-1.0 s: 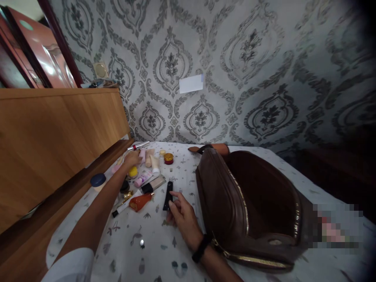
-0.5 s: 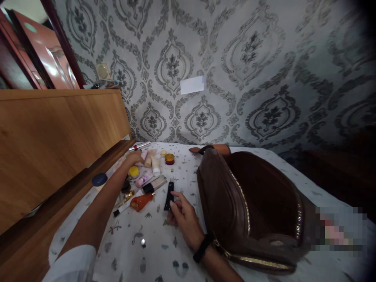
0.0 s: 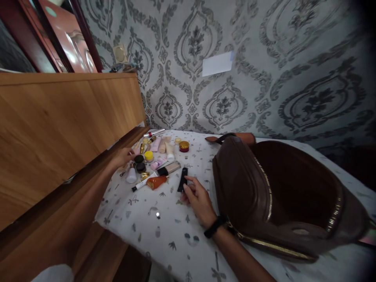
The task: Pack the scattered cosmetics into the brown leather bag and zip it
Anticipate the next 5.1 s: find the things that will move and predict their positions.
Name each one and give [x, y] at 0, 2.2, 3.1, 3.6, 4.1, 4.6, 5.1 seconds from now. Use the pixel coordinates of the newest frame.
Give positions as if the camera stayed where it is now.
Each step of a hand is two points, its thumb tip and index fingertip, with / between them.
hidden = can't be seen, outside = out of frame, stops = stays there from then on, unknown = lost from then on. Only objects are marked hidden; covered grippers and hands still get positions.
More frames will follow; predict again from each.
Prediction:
black cosmetic tube with silver cap: [183, 179] [176, 175] [194, 144] [315, 164] [308, 169] [302, 174] [298, 172]
left hand: [135, 156]/[134, 157] [184, 159]/[177, 154] [186, 136]/[175, 139] [308, 138]/[291, 138] [304, 147]/[299, 148] [293, 159]/[295, 157] [294, 159]/[298, 157]
right hand: [183, 184]/[182, 178] [186, 188]/[185, 173] [196, 179]/[193, 178] stops

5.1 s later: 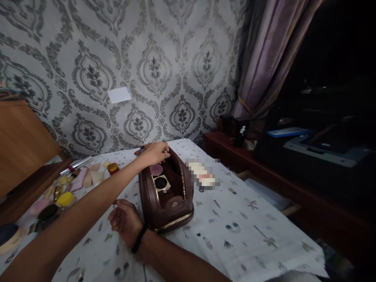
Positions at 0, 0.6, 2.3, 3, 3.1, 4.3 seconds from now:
white tube with black cap: [46, 253] [46, 253] [46, 253] [46, 248] [46, 248] [92, 202]
left hand: [168, 155]/[168, 154] [171, 157]/[168, 154] outside [41, 252]/[44, 252] [45, 252]/[47, 252] [75, 205]/[76, 198]
right hand: [115, 199]/[111, 203] [115, 199]/[111, 203] [111, 201]/[109, 202] [110, 203]/[107, 204] [110, 203]/[107, 204] [113, 199]/[104, 212]

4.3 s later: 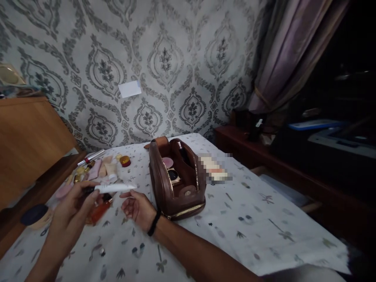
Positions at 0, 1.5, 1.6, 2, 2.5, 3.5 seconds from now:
white tube with black cap: [113, 188] [187, 160] [187, 161] [190, 161] stops
left hand: [99, 189]/[99, 184] [184, 157]/[184, 154] [185, 158]/[185, 156] [182, 152]/[182, 149] [118, 197]/[124, 196] [114, 176]/[115, 169]
right hand: [129, 188]/[121, 198] outside outside outside [145, 278]/[143, 269] [122, 204]/[117, 204]

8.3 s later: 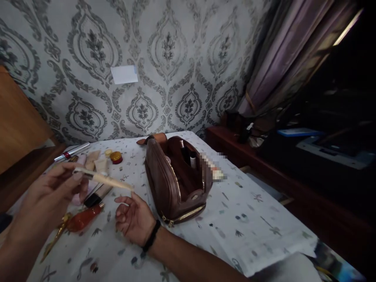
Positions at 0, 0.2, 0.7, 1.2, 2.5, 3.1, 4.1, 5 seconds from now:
beige tube with metallic cap: [129, 170] [141, 162] [192, 152] [194, 161] [190, 157] [192, 160] stops
right hand: [129, 192]/[117, 201] [128, 192]/[115, 202] [128, 194]/[116, 202] [126, 195]/[117, 202] [124, 196]/[117, 202] [126, 196]/[118, 202] [123, 190]/[116, 201] [121, 194]/[112, 204]

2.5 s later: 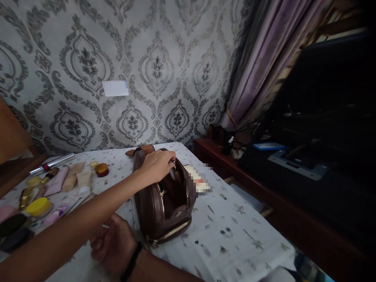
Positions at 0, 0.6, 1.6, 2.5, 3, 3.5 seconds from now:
left hand: [172, 164]/[173, 163] [164, 156]/[169, 156] unknown

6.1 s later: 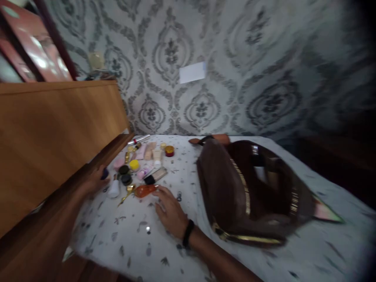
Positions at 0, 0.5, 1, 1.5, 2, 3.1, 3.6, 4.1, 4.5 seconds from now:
powder jar with navy lid: [104, 175] [105, 173] [106, 172] [141, 175] [160, 188] [167, 189] [167, 190] [168, 191] [171, 191]
round pink jar: [119, 164] [119, 164] [119, 164] [119, 164] [119, 164] [120, 158] [125, 156] [164, 174] [174, 167]
right hand: [156, 206]/[149, 194] [155, 206]/[151, 198] [159, 204]/[153, 199] [162, 187]/[154, 192] [167, 184]/[161, 182] [168, 185]/[166, 179] [168, 186]/[167, 179] [167, 188]/[170, 173] [167, 194]/[168, 180]

